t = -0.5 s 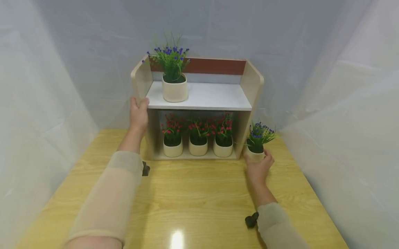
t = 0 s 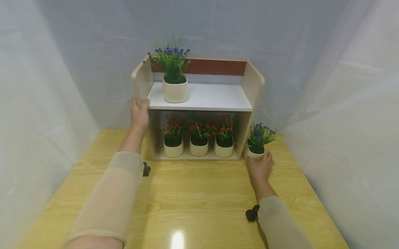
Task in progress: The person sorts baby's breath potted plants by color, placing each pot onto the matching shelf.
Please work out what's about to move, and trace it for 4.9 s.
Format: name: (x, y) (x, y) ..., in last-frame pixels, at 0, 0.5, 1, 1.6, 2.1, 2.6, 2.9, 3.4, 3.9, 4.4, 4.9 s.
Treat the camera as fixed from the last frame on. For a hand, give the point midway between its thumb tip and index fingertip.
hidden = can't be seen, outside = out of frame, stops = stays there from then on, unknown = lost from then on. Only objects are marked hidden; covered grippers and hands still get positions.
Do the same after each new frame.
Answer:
purple baby's breath in white pot: (257, 147) (257, 146) (257, 146) (259, 143) (263, 138) (269, 136) (272, 133) (267, 123) (246, 106) (236, 95) (230, 86)
right hand: (251, 153) (250, 152) (249, 151) (251, 148) (256, 144) (263, 144) (265, 143) (261, 134) (243, 116) (231, 104) (227, 95)

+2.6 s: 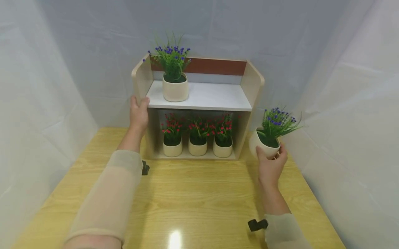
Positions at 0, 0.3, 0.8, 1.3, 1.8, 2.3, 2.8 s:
purple baby's breath in white pot: (268, 136) (271, 133) (266, 123) (246, 106) (236, 95) (230, 86) (228, 81)
right hand: (262, 144) (264, 143) (261, 133) (242, 116) (231, 103) (226, 95) (224, 91)

